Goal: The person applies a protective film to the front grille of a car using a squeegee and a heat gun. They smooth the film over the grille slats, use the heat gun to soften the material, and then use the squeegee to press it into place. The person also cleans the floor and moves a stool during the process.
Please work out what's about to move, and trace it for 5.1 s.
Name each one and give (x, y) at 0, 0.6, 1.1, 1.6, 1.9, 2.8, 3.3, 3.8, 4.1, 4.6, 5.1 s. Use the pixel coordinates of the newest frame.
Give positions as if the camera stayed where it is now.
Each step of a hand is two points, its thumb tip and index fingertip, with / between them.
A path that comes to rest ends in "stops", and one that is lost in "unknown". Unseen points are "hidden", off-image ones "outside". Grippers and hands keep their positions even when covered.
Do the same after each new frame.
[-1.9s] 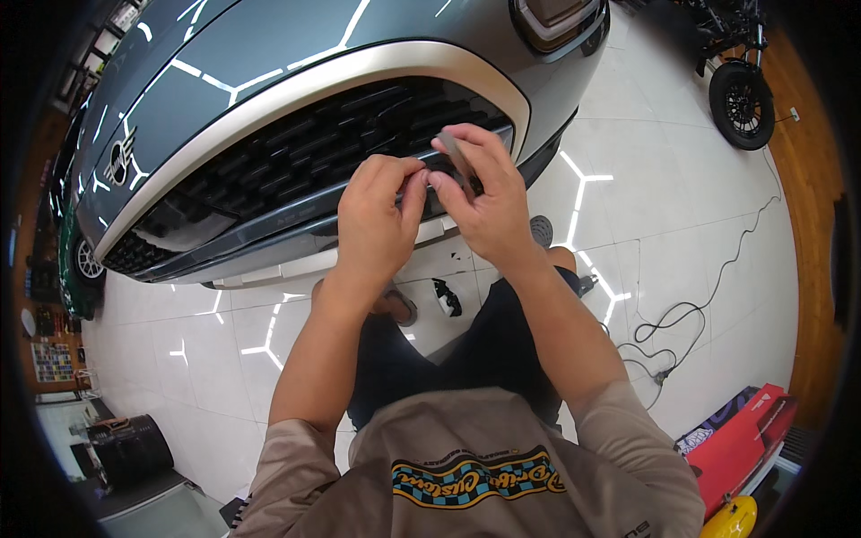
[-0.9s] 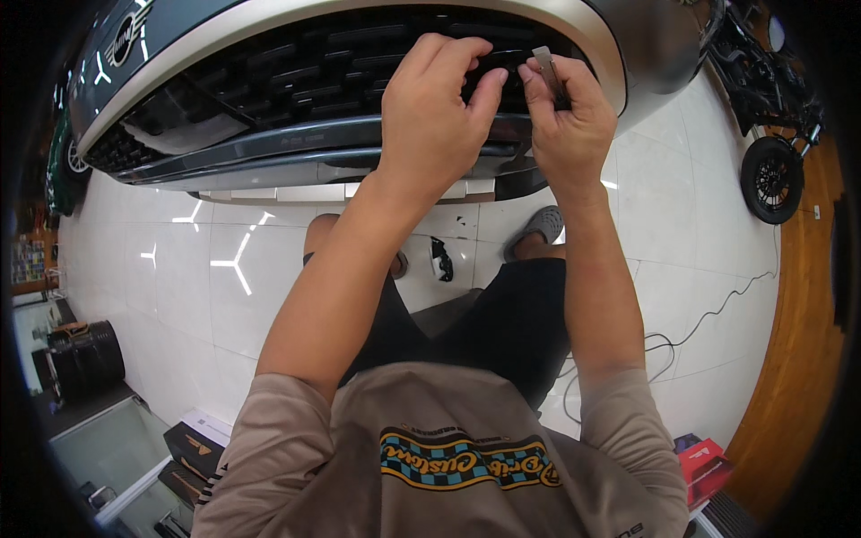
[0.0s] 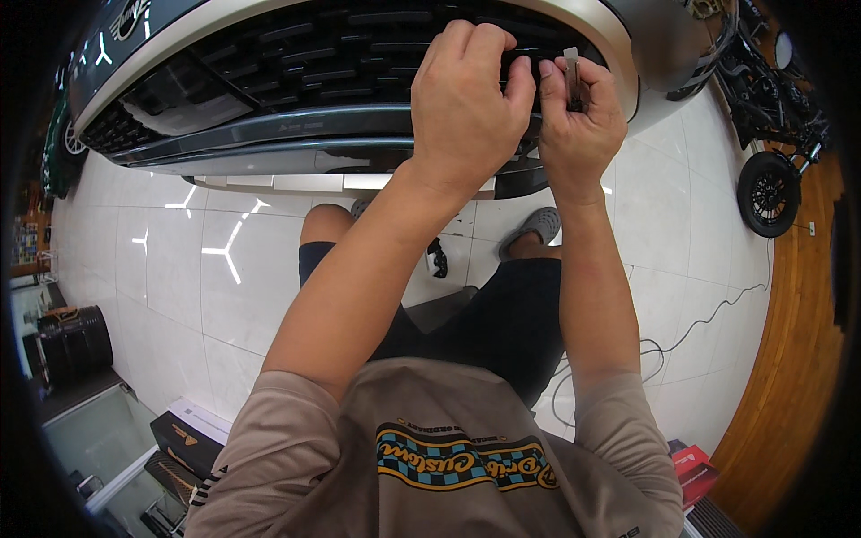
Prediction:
slim metal utility knife: (573, 78) (577, 83) (580, 71) (583, 69) (587, 69) (584, 61) (592, 95) (580, 114) (602, 92) (593, 115) (557, 89)
small piece of glossy black film: (527, 62) (529, 65) (531, 60) (530, 60) (533, 60) (531, 55) (534, 62) (530, 81) (529, 65) (527, 68) (523, 62)
left hand: (520, 61)/(507, 45) (521, 72)/(512, 46) (528, 68)/(517, 46) (529, 66)/(516, 45) (530, 67)/(517, 45) (529, 58)/(509, 44) (522, 61)/(504, 50) (532, 109)/(528, 74) (508, 83)/(498, 75) (527, 99)/(521, 88) (504, 74)/(501, 58)
right hand: (544, 73)/(558, 65) (542, 81)/(555, 76) (542, 70)/(553, 66) (544, 69)/(552, 65) (545, 68)/(553, 63) (545, 62)/(561, 61) (569, 68)/(583, 70) (540, 101)/(552, 84) (573, 87)/(576, 75) (560, 116)/(572, 80) (549, 79)/(559, 71)

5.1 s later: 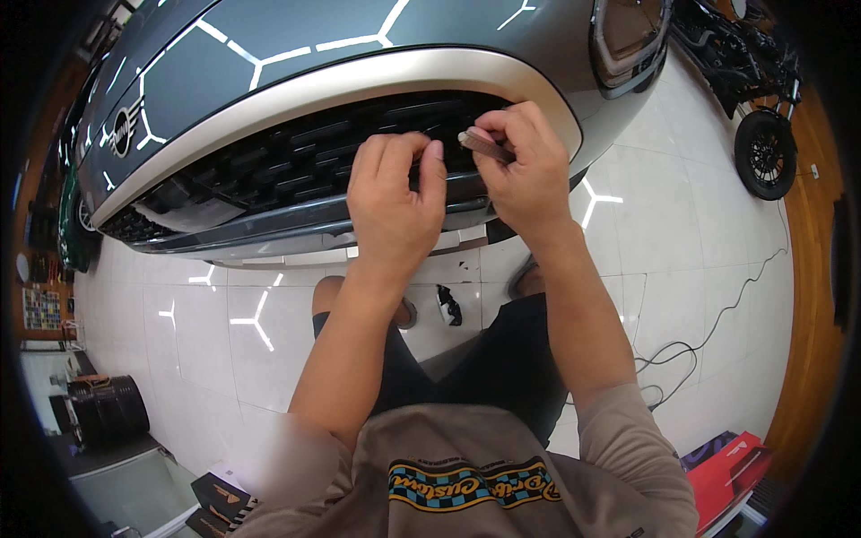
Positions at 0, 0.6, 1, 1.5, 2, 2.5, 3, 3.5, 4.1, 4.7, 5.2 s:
slim metal utility knife: (486, 147) (472, 160) (477, 156) (542, 171) (478, 284) (488, 272) (483, 265) (506, 257) (495, 292) (491, 300) (490, 300)
small piece of glossy black film: (448, 132) (449, 132) (448, 126) (466, 131) (481, 125) (457, 133) (468, 133) (465, 129) (452, 127) (430, 131) (430, 131)
left hand: (434, 149)/(427, 136) (441, 150)/(431, 147) (440, 141)/(426, 133) (441, 137)/(430, 122) (464, 128)/(456, 117) (409, 140)/(403, 124) (427, 133)/(416, 122) (439, 128)/(422, 123) (435, 133)/(424, 118) (441, 173)/(443, 123) (431, 177)/(435, 115)
right hand: (477, 139)/(483, 130) (466, 139)/(479, 130) (471, 131)/(483, 117) (513, 149)/(521, 122) (467, 285)/(469, 270) (483, 275)/(483, 261) (479, 272)/(479, 260) (501, 273)/(497, 239) (494, 308)/(487, 282) (490, 314)/(484, 292) (493, 314)/(484, 293)

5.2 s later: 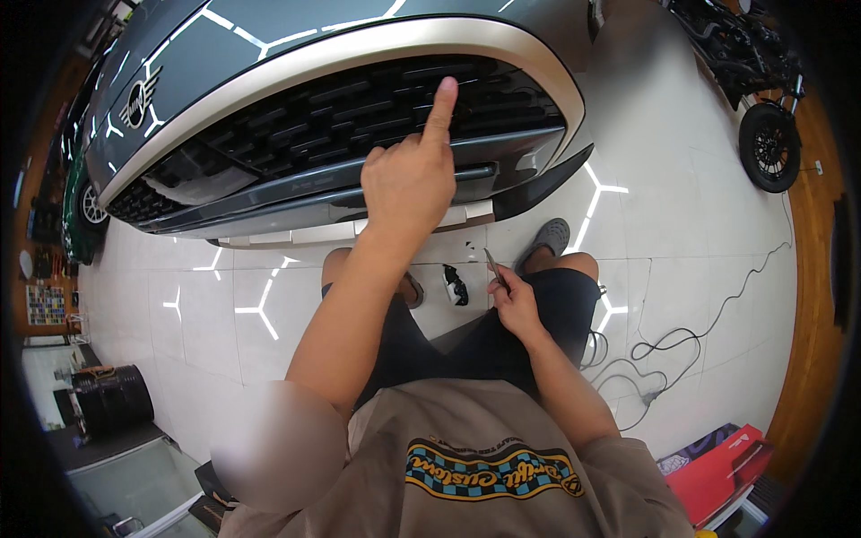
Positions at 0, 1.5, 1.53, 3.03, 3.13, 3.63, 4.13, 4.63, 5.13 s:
slim metal utility knife: (496, 272) hidden hidden (804, 259) (760, 233) (644, 229) (594, 258) (580, 269) (566, 216)
left hand: (440, 141)/(444, 81) (445, 157)/(423, 112) (442, 158)/(419, 114) (528, 138)/(509, 94) (509, 146)/(483, 109) (467, 142)/(453, 116) (452, 101)/(421, 103) (461, 135)/(432, 114) (457, 149)/(453, 112)

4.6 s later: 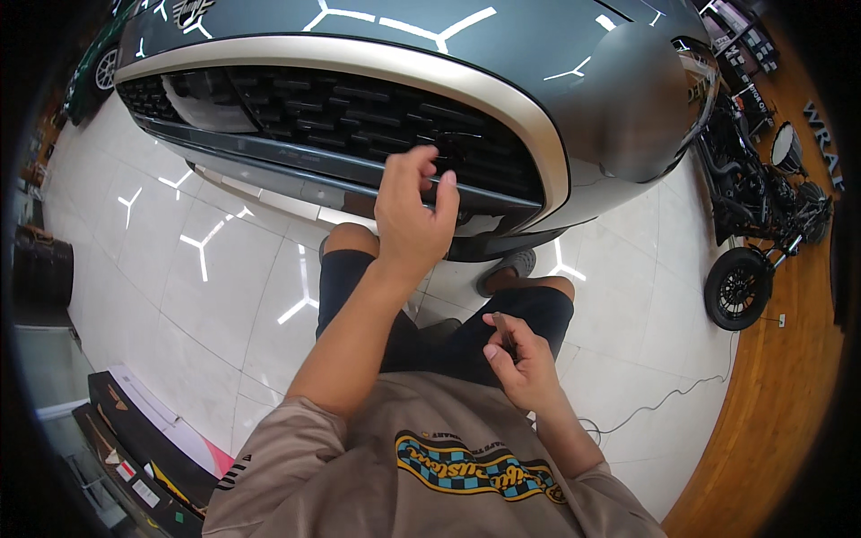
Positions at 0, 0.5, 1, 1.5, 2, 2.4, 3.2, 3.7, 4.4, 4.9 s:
slim metal utility knife: (504, 334) (511, 284) (529, 227) (476, 164) (475, 160) (478, 162) (511, 212) (528, 284) (516, 267) (510, 262)
left hand: (449, 178)/(434, 149) (441, 189)/(452, 155) (448, 159)/(435, 145) (462, 168)/(436, 127) (462, 160)/(439, 126) (461, 161)/(438, 126) (457, 142)/(435, 123) (452, 147)/(441, 125) (460, 143)/(471, 133) (458, 146)/(475, 133)
right hand: (491, 349)/(490, 319) (507, 313)/(502, 275) (534, 261)/(533, 232) (507, 210)/(498, 172) (506, 207)/(496, 168) (506, 206)/(496, 168) (531, 248)/(526, 219) (536, 308)/(534, 285) (527, 296)/(522, 270) (520, 291)/(515, 265)

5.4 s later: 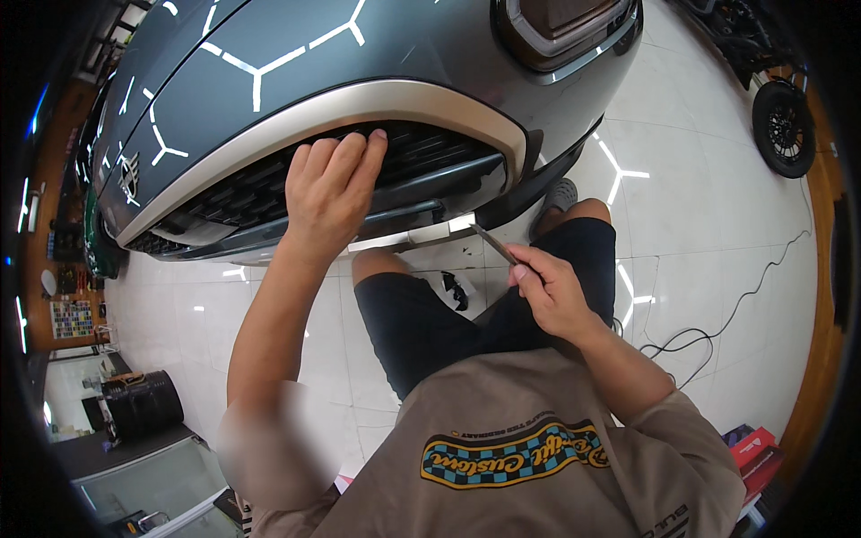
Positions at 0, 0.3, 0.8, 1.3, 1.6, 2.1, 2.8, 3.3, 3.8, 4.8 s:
slim metal utility knife: (498, 246) (502, 253) (521, 253) (591, 288) (599, 276) (608, 272) (584, 261) (572, 266) (582, 265) (575, 251)
left hand: (366, 160)/(381, 135) (351, 175)/(343, 146) (363, 173)/(350, 149) (402, 184)/(370, 141) (428, 193)/(380, 147) (475, 270)/(469, 241) (423, 275)/(426, 261) (365, 242)/(370, 238) (343, 191)/(337, 178) (358, 170)/(358, 148)
right hand: (520, 268)/(505, 246) (521, 275)/(506, 251) (539, 276)/(526, 259) (606, 298)/(600, 283) (605, 293)/(602, 277) (614, 290)/(612, 273) (591, 284)/(593, 264) (579, 282)/(584, 269) (577, 274)/(582, 263) (575, 263)/(576, 251)

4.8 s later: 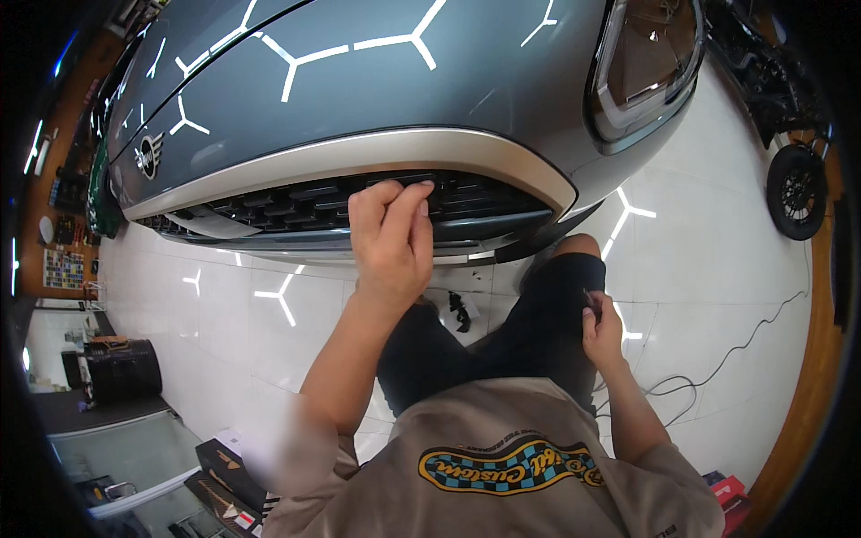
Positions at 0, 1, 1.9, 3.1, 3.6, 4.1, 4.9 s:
slim metal utility knife: (591, 303) (539, 264) (513, 243) (475, 203) (475, 222) (469, 233) (457, 210)
left hand: (415, 207)/(422, 186) (442, 195)/(445, 183) (439, 191)/(428, 184) (432, 211)/(453, 189) (434, 225)/(446, 197) (432, 216)/(451, 190) (448, 226)/(448, 191)
right hand: (588, 313)/(591, 302) (545, 294)/(541, 268) (524, 281)/(517, 251) (513, 251)/(502, 205) (491, 269)/(490, 222) (475, 277)/(478, 237) (439, 258)/(456, 237)

